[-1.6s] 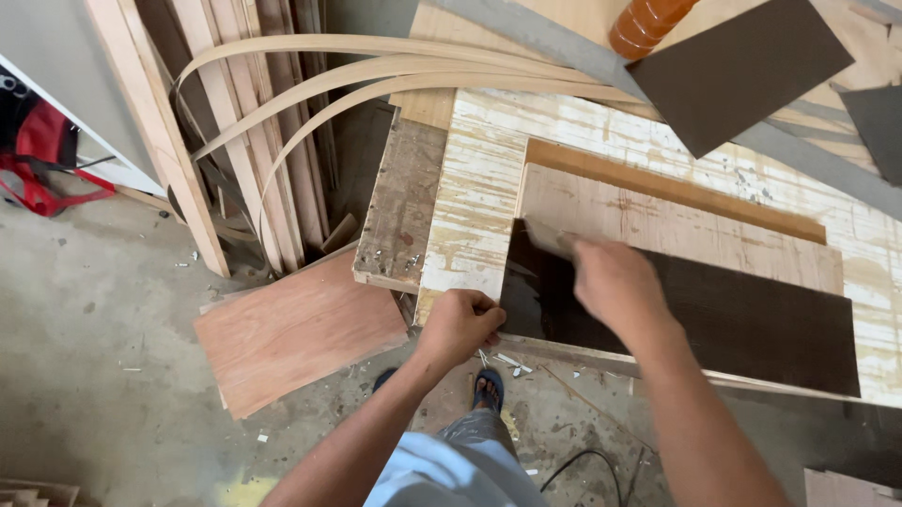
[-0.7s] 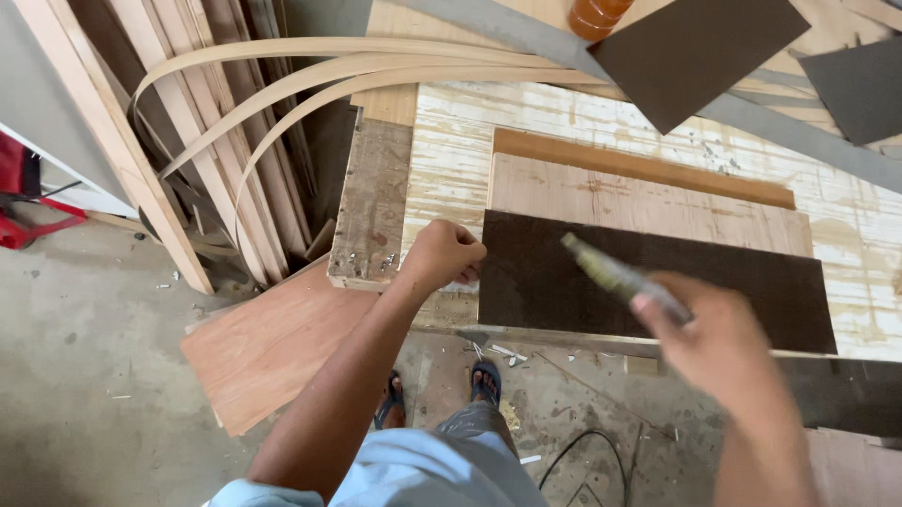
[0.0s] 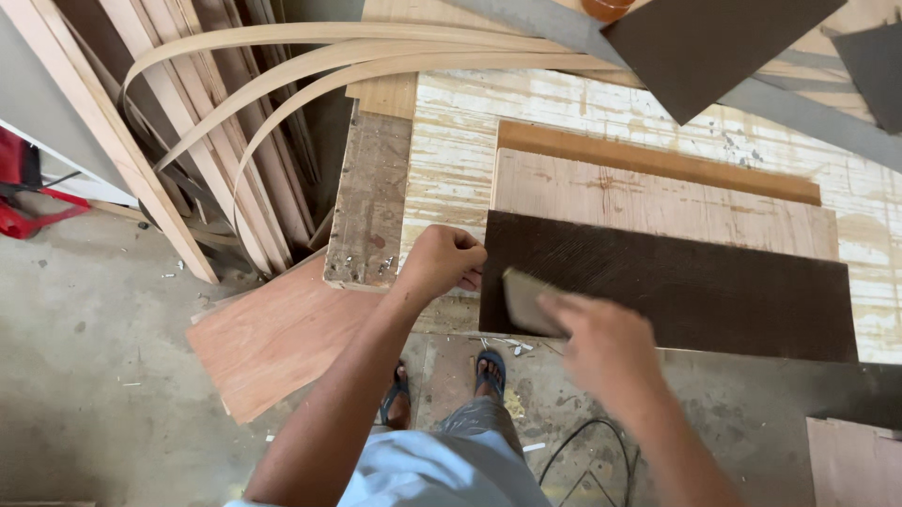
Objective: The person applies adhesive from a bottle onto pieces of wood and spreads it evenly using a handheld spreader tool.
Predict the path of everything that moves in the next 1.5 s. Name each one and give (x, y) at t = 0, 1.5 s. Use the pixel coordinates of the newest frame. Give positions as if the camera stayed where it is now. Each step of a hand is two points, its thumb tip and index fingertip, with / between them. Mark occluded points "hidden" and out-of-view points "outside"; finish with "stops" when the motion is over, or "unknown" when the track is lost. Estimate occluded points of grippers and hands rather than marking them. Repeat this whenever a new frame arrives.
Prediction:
grey glue spreader: (533, 301) (532, 232)
left hand: (486, 265)/(485, 268) (373, 247)/(381, 242)
right hand: (571, 347)/(551, 327) (540, 248)/(546, 231)

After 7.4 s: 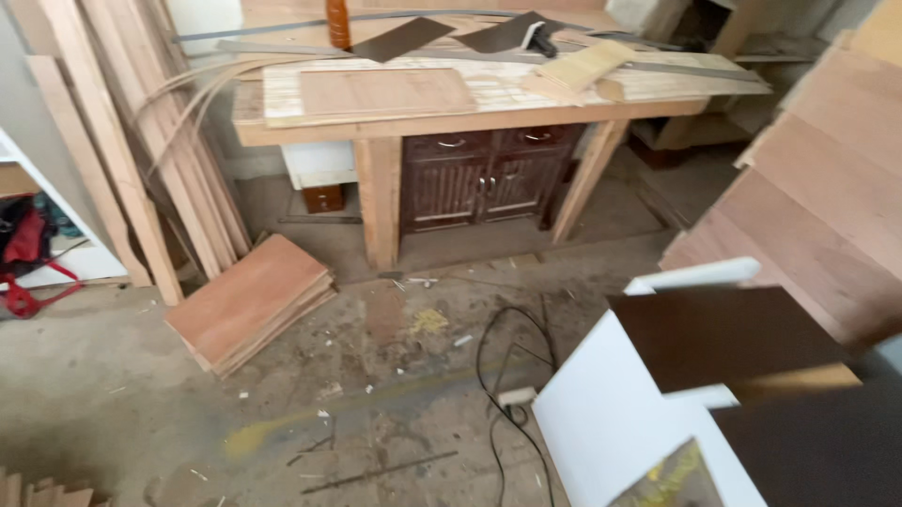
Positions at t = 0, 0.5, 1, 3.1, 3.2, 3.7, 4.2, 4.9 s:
grey glue spreader: hidden hidden (443, 199) (565, 178) (562, 169) (550, 168) (557, 158) (543, 159)
plastic bottle of amber adhesive: (338, 21) (338, 21) (338, 21) outside outside (403, 21) (402, 17) (410, 30)

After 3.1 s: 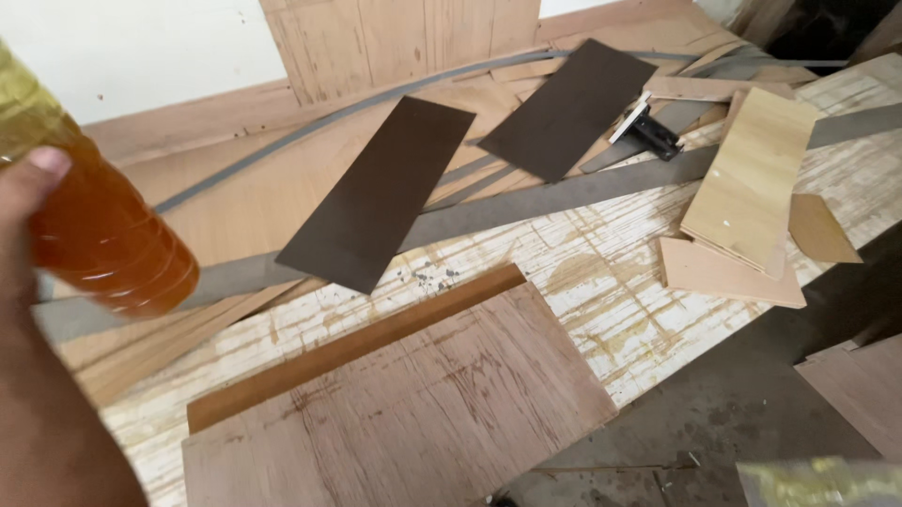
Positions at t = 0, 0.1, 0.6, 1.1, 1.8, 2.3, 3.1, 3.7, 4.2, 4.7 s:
grey glue spreader: (817, 486) (799, 453) (775, 461) (799, 450) (761, 447) (554, 400) (381, 427) (552, 477) outside (531, 350)
plastic bottle of amber adhesive: (77, 204) (96, 228) (420, 385) (392, 292) (417, 291) outside outside (91, 215) (102, 216) (125, 249)
left hand: (72, 163)/(82, 168) (86, 193)/(155, 203) (471, 417)/(464, 344) (440, 333)/(450, 296) (482, 318)/(480, 293) outside/(217, 463) (51, 417)/outside (134, 208)/(44, 211) (162, 235)/(51, 220) (219, 337)/(194, 329)
right hand: (827, 483)/(796, 456) (815, 462)/(785, 437) (801, 463)/(779, 437) (842, 472)/(820, 453) (797, 459)/(779, 435) (559, 394)/(557, 373) (398, 457)/(410, 447) unknown

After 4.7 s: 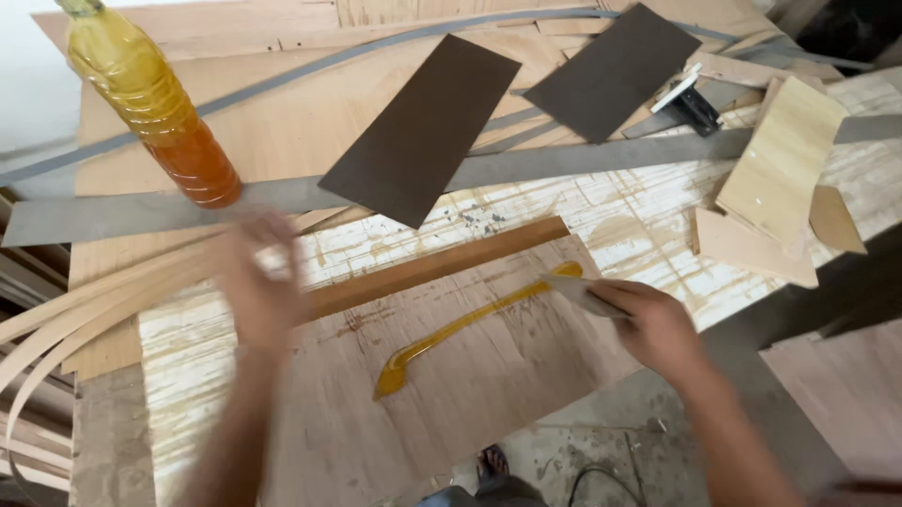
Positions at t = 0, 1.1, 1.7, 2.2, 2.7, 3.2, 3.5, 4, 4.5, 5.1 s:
grey glue spreader: (585, 294) (559, 274) (575, 270) (575, 271) (636, 429) (526, 286) (537, 275) (597, 421) (479, 299) (536, 408)
left hand: (291, 244)/(274, 231) (553, 425)/(552, 399) (553, 425)/(550, 398) (556, 425)/(552, 400) (553, 425)/(549, 402) (522, 461)/(525, 426) (519, 483)/(518, 432) (336, 399)/(316, 382) (269, 413)/(252, 415) (265, 415)/(253, 419)
right hand: (622, 321)/(593, 295) (567, 300)/(539, 272) (587, 297)/(553, 267) (592, 298)/(552, 271) (698, 432)/(636, 429) (536, 307)/(507, 283) (549, 300)/(516, 276) (650, 437)/(595, 420) (487, 324)/(456, 299) (569, 426)/(515, 406)

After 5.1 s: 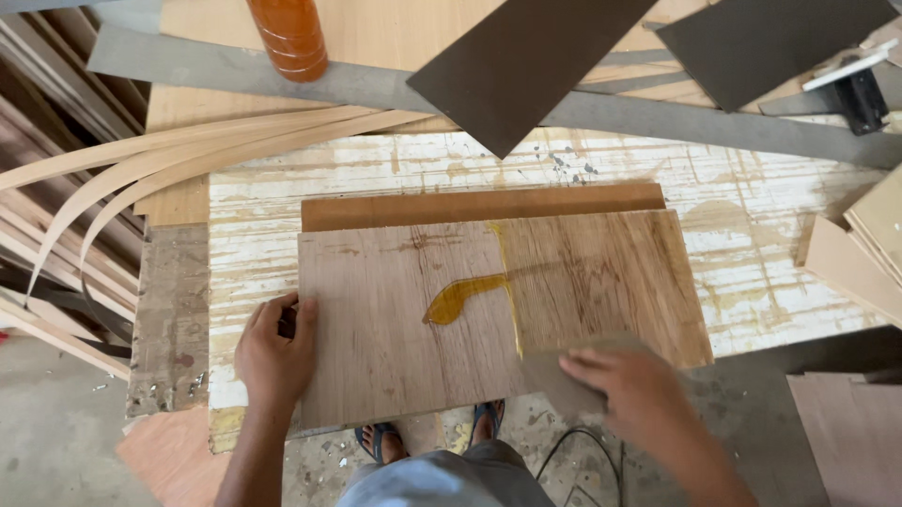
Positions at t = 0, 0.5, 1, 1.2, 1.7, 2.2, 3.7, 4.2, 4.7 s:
grey glue spreader: (581, 375) (511, 258) (508, 257) (513, 380) (474, 275) (460, 253) (425, 277) (667, 239) (739, 224)
left hand: (311, 307)/(297, 307) (307, 303)/(303, 308) (313, 307)/(307, 308) (312, 308)/(307, 308) (313, 303)/(308, 305) (315, 302)/(308, 305) (313, 328)/(302, 319) (299, 323)/(288, 323) (299, 322)/(286, 321)
right hand: (612, 402)/(558, 367) (511, 292)/(480, 255) (525, 287)/(486, 256) (547, 410)/(493, 370) (479, 313)/(441, 268) (472, 275)/(433, 245) (461, 290)/(407, 299) (719, 250)/(655, 266) (754, 251)/(725, 246)

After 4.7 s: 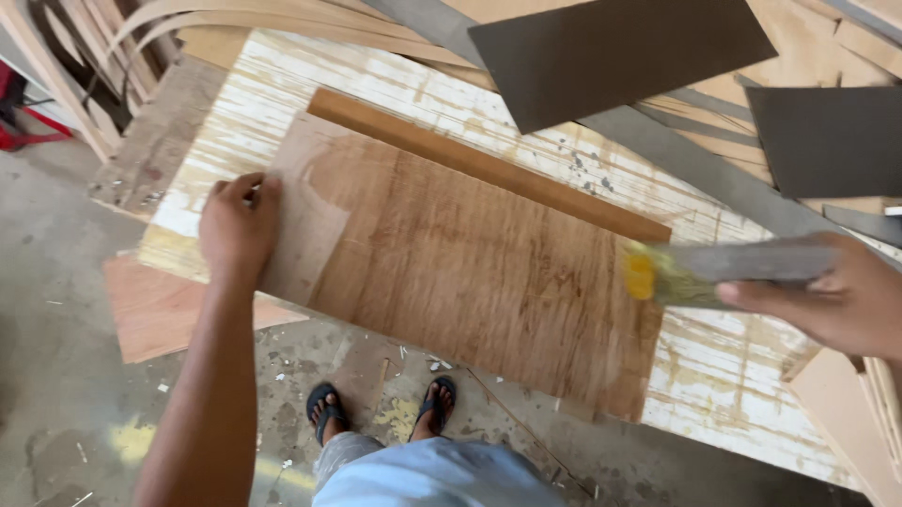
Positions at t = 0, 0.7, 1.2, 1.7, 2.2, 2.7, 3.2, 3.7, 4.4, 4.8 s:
grey glue spreader: (726, 272) (342, 240) (596, 351) (710, 410) (507, 222) (362, 169) (318, 137) (299, 125) (278, 278) (403, 202)
left hand: (272, 190)/(266, 187) (284, 185)/(277, 184) (278, 188)/(268, 184) (273, 187)/(268, 181) (245, 250)/(248, 248) (254, 264)/(262, 262) (255, 264)/(264, 262) (259, 264)/(267, 265) (180, 247)/(202, 233) (246, 296)/(247, 275)
right hand: (727, 303)/(703, 292) (383, 277)/(377, 281) (623, 390)/(579, 368) (724, 437)/(691, 410) (527, 252)/(525, 247) (357, 197)/(343, 158) (334, 175)/(326, 148) (318, 144)/(321, 158) (266, 297)/(273, 265) (407, 245)/(411, 234)

